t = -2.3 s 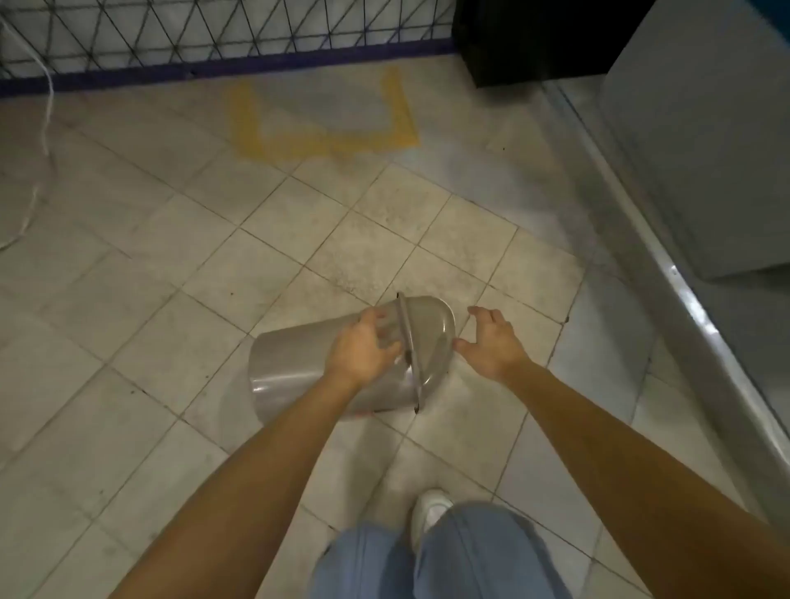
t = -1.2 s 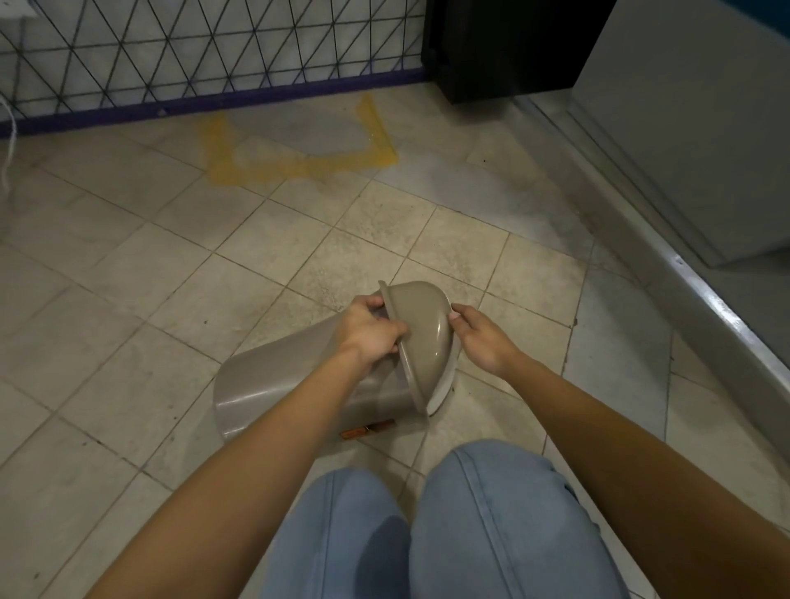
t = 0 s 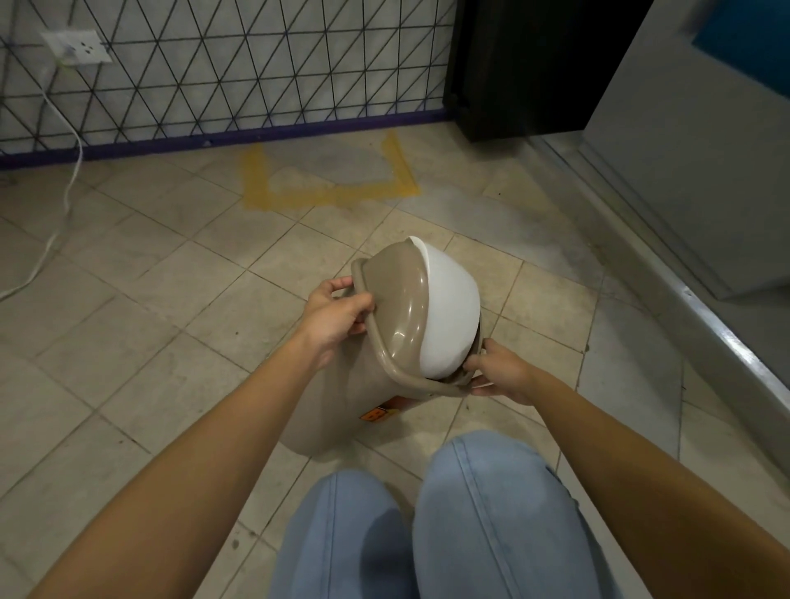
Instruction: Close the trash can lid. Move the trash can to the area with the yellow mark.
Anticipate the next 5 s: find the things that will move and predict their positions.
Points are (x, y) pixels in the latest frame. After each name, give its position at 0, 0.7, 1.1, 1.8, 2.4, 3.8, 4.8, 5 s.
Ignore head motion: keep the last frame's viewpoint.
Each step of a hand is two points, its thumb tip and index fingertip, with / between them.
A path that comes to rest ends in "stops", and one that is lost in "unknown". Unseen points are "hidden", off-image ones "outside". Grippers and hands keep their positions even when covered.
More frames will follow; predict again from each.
beige trash can with white swing lid: (385, 346) (397, 324) (388, 323) (384, 327) (373, 305) (349, 221) (335, 176) (334, 172)
left hand: (372, 305)/(357, 280) (327, 325)/(322, 300) (316, 326)/(311, 305) (336, 353)/(315, 291) (361, 354)/(304, 269) (336, 261)/(297, 207) (325, 207)/(284, 166) (323, 199)/(282, 163)
right hand: (460, 364)/(465, 348) (453, 353)/(463, 332) (441, 350)/(453, 322) (429, 375)/(450, 275) (409, 352)/(437, 257) (379, 254)/(398, 185) (363, 207)/(380, 148) (361, 198)/(386, 140)

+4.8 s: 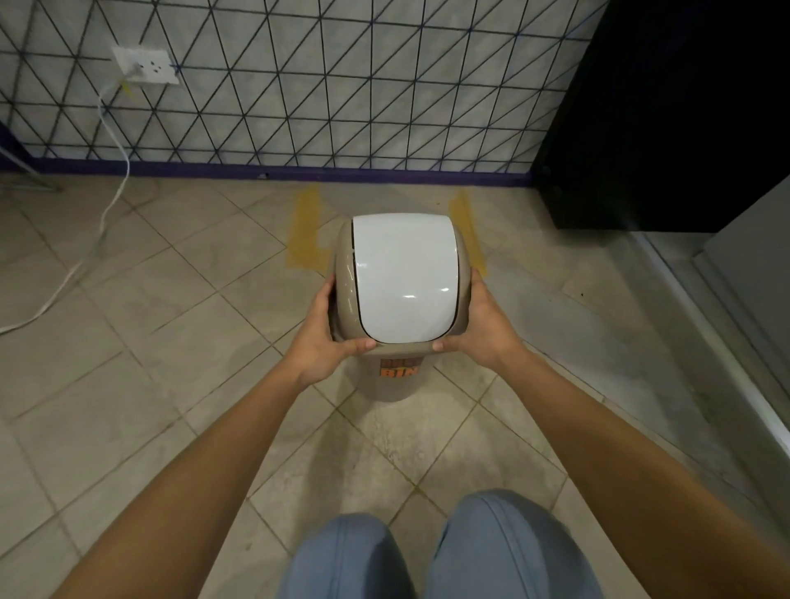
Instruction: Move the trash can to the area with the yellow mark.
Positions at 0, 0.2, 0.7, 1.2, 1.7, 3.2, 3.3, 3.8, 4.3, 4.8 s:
beige trash can with white swing lid: (400, 304) (399, 295) (401, 270) (400, 245) (394, 219) (399, 190) (399, 186) (399, 173) (396, 159) (400, 144)
left hand: (378, 344)/(337, 273) (377, 329)/(335, 267) (379, 302)/(342, 248) (379, 275)/(342, 229) (377, 245)/(338, 205) (367, 205)/(340, 181) (368, 202)/(341, 178) (371, 189)/(344, 167) (384, 184)/(355, 131) (385, 167)/(359, 122)
right hand: (428, 351)/(464, 268) (427, 334)/(473, 257) (428, 309)/(460, 239) (426, 278)/(462, 217) (421, 253)/(453, 198) (426, 213)/(448, 178) (427, 211)/(448, 175) (426, 200)/(446, 167) (412, 188)/(440, 138) (417, 171)/(442, 121)

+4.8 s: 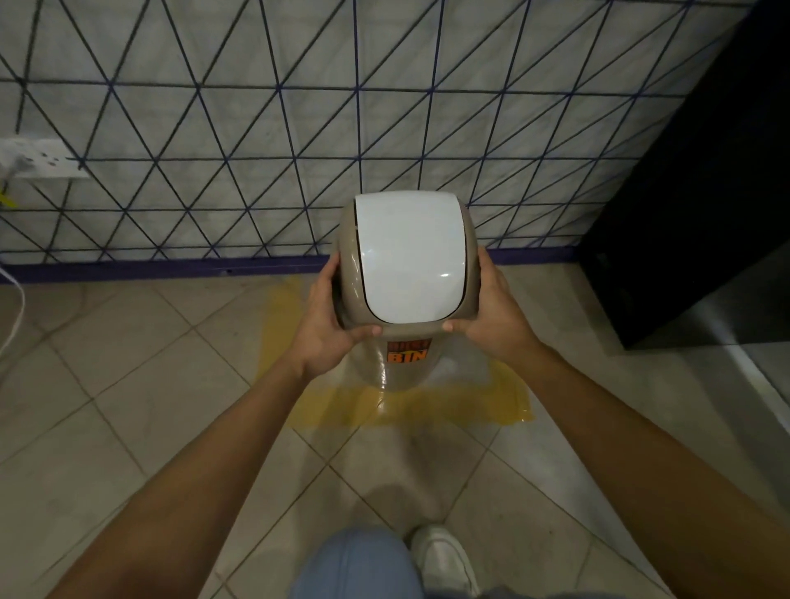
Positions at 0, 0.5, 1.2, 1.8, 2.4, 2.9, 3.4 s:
beige trash can with white swing lid: (406, 288) (409, 261) (399, 226) (399, 229) (392, 229) stops
left hand: (384, 333)/(341, 255) (385, 299)/(347, 226) (372, 255)/(335, 216) (373, 255)/(346, 220) (368, 257)/(342, 220) (369, 261)/(330, 202) (369, 262)/(331, 200)
right hand: (435, 329)/(470, 244) (437, 298)/(468, 221) (432, 259)/(459, 198) (436, 262)/(458, 211) (430, 261)/(450, 212) (420, 261)/(446, 195) (421, 263)/(445, 196)

